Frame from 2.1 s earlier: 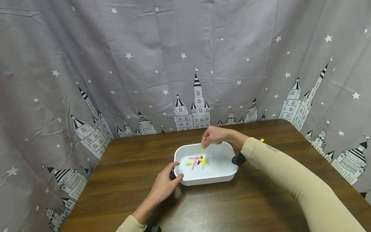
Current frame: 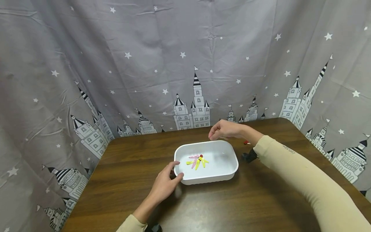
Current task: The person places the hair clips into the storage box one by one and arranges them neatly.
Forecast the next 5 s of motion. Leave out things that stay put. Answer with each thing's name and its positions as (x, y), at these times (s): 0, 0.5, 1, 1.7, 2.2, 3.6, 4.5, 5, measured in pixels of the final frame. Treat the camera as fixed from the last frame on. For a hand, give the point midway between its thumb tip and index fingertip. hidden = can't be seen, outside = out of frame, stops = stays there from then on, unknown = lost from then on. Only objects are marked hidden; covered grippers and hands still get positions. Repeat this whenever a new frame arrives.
right hand: (203, 139) (215, 130) (227, 125) (240, 124) (245, 127) (251, 134) (254, 137) (255, 138)

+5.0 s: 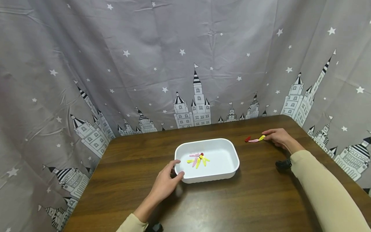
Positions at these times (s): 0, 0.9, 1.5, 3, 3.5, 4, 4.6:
yellow hair clip: (261, 138) (261, 138) (259, 138) (259, 137) (259, 136) (259, 132) (256, 127)
right hand: (256, 136) (256, 137) (256, 138) (256, 137) (256, 136) (256, 133) (253, 127)

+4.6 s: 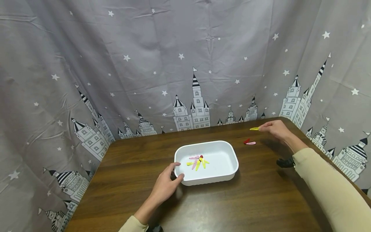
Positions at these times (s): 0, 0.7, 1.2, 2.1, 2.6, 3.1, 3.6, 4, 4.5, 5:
yellow hair clip: (254, 129) (248, 125) (240, 123) (220, 131) (210, 137) (204, 148) (203, 157) (209, 160) stops
right hand: (252, 129) (244, 124) (236, 123) (216, 130) (207, 135) (200, 145) (198, 153) (198, 154) (200, 148) (208, 138)

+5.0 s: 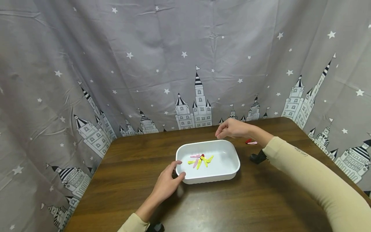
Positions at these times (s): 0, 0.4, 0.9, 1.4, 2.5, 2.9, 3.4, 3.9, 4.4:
right hand: (210, 137) (219, 128) (229, 123) (237, 123) (246, 132) (249, 135) (251, 138) (250, 140) (249, 141)

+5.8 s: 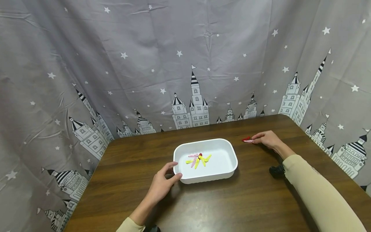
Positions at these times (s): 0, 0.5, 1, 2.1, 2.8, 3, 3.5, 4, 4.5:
pink hair clip: (249, 141) (249, 141) (250, 141) (250, 142) (250, 139) (248, 137) (245, 131) (242, 128) (236, 128)
right hand: (244, 140) (245, 141) (246, 142) (246, 143) (246, 140) (245, 137) (241, 131) (238, 128) (232, 127)

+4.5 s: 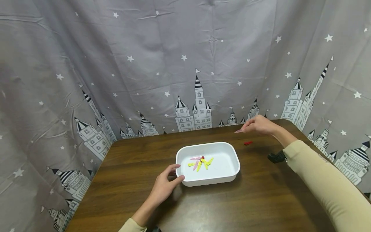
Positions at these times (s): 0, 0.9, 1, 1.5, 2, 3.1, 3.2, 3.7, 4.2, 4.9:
pink hair clip: (239, 131) (227, 135) (225, 136) (217, 142) (212, 147) (213, 162) stops
right hand: (235, 130) (223, 133) (222, 134) (214, 140) (208, 144) (202, 154) (203, 153) (207, 146) (216, 137) (226, 130)

